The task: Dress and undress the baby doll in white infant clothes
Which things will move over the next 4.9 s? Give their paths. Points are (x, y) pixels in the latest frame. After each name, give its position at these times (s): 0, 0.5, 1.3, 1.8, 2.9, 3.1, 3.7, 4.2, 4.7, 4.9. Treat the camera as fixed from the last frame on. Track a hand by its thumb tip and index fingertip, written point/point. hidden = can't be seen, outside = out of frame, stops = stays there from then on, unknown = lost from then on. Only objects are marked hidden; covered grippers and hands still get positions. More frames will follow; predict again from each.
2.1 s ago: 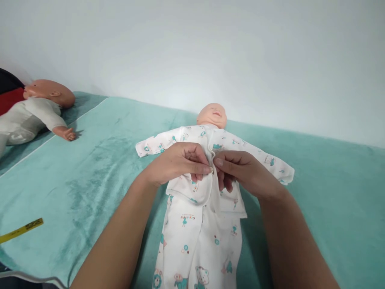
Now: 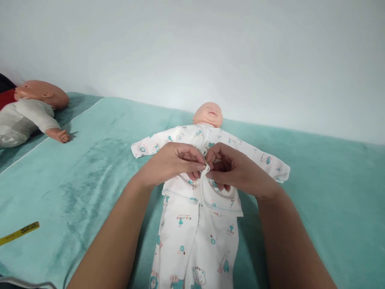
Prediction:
left hand: (207, 168)/(204, 169) (206, 169)/(203, 169) (205, 174)/(199, 172) (196, 173)/(198, 168) (195, 174)/(198, 168) (196, 174)/(199, 167) (199, 171)/(201, 164) (197, 170)/(196, 160) (205, 165)/(202, 163) (205, 164)/(202, 163)
right hand: (208, 177)/(211, 166) (205, 176)/(209, 165) (202, 176)/(207, 167) (203, 176)/(206, 167) (204, 172)/(207, 167) (204, 172)/(207, 167) (205, 168)/(208, 165) (207, 166)/(209, 165) (204, 171)/(206, 163) (204, 171)/(207, 162)

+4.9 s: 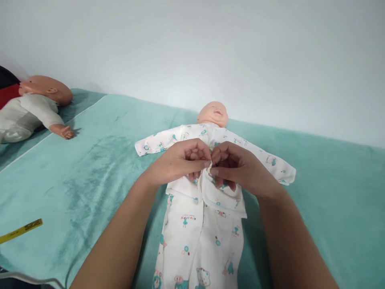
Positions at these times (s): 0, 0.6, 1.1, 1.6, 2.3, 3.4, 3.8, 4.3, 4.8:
white printed baby shirt: (210, 164) (209, 164) (207, 169) (206, 180) (205, 174) (205, 164) stops
left hand: (212, 164)/(208, 163) (202, 156)/(202, 157) (170, 187)/(177, 180) (165, 202)/(167, 202) (147, 185)/(152, 182) (133, 146)/(133, 139) (132, 147)/(135, 141) stops
right hand: (210, 171)/(213, 162) (226, 146)/(228, 149) (233, 175)/(233, 180) (239, 234)/(235, 226) (269, 215)/(263, 201) (287, 159)/(287, 155) (292, 161)/(292, 151) (212, 146)/(203, 139) (215, 150)/(207, 138)

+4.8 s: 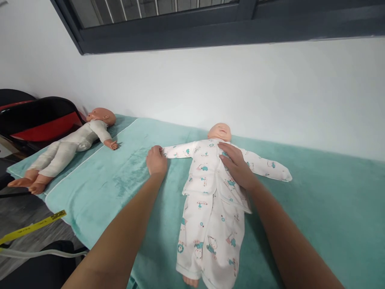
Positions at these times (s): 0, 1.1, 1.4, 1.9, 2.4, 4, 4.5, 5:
white printed baby pants: (211, 240) (211, 240) (211, 240) (210, 232) (209, 232) (210, 239) stops
left hand: (160, 154)/(163, 150) (159, 155)/(163, 151) (161, 160)/(165, 154) (176, 277)/(188, 249) (184, 272)/(188, 249) outside/(224, 279) outside (183, 184)/(186, 178)
right hand: (222, 156)/(216, 148) (220, 161)/(220, 147) (220, 202)/(222, 176) outside/(197, 283) outside outside outside (250, 182)/(245, 175)

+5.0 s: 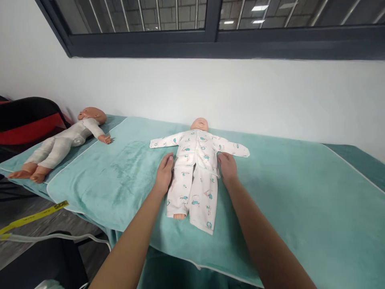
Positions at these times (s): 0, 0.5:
right hand: (220, 155)/(218, 153) (212, 166)/(206, 157)

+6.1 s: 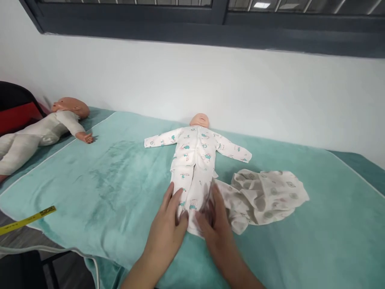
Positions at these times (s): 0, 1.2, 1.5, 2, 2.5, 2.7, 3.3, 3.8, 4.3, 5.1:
left hand: (182, 212)/(182, 191) (195, 130)/(201, 127) (194, 130)/(202, 126) (194, 130)/(203, 126) (195, 129)/(203, 125) (195, 130)/(202, 127) (193, 133)/(200, 131) (192, 140)/(201, 136) (192, 141)/(201, 138) (194, 152)/(200, 149)
right hand: (200, 208)/(213, 184) (200, 128)/(203, 133) (201, 127)/(203, 132) (204, 126)/(205, 130) (201, 126)/(202, 130) (202, 128)/(201, 130) (208, 129)/(207, 131) (199, 142)/(200, 141) (203, 141)/(202, 141) (196, 150)/(203, 155)

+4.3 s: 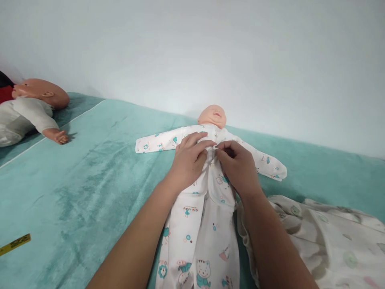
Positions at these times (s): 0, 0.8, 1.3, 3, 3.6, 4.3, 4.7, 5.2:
baby doll in printed clothes: (209, 151) (209, 151) (209, 151) (209, 151) (209, 151) (208, 151) (208, 151) (221, 148)
white printed baby shirt: (210, 161) (210, 160) (211, 162) (205, 159) (205, 154) (198, 151) (198, 151) (199, 154)
left hand: (202, 151)/(217, 146) (206, 171)/(215, 166) (205, 169)/(210, 167) (139, 142)/(137, 134) (182, 136)/(183, 129) (164, 132)/(166, 138) (165, 132)/(166, 132) (160, 138)/(166, 135)
right hand: (219, 152)/(218, 152) (210, 171)/(221, 180) (220, 172)/(222, 180) (283, 191)/(279, 197) (216, 153)/(213, 143) (180, 139)/(175, 136) (175, 141)/(170, 137) (191, 130)/(185, 128)

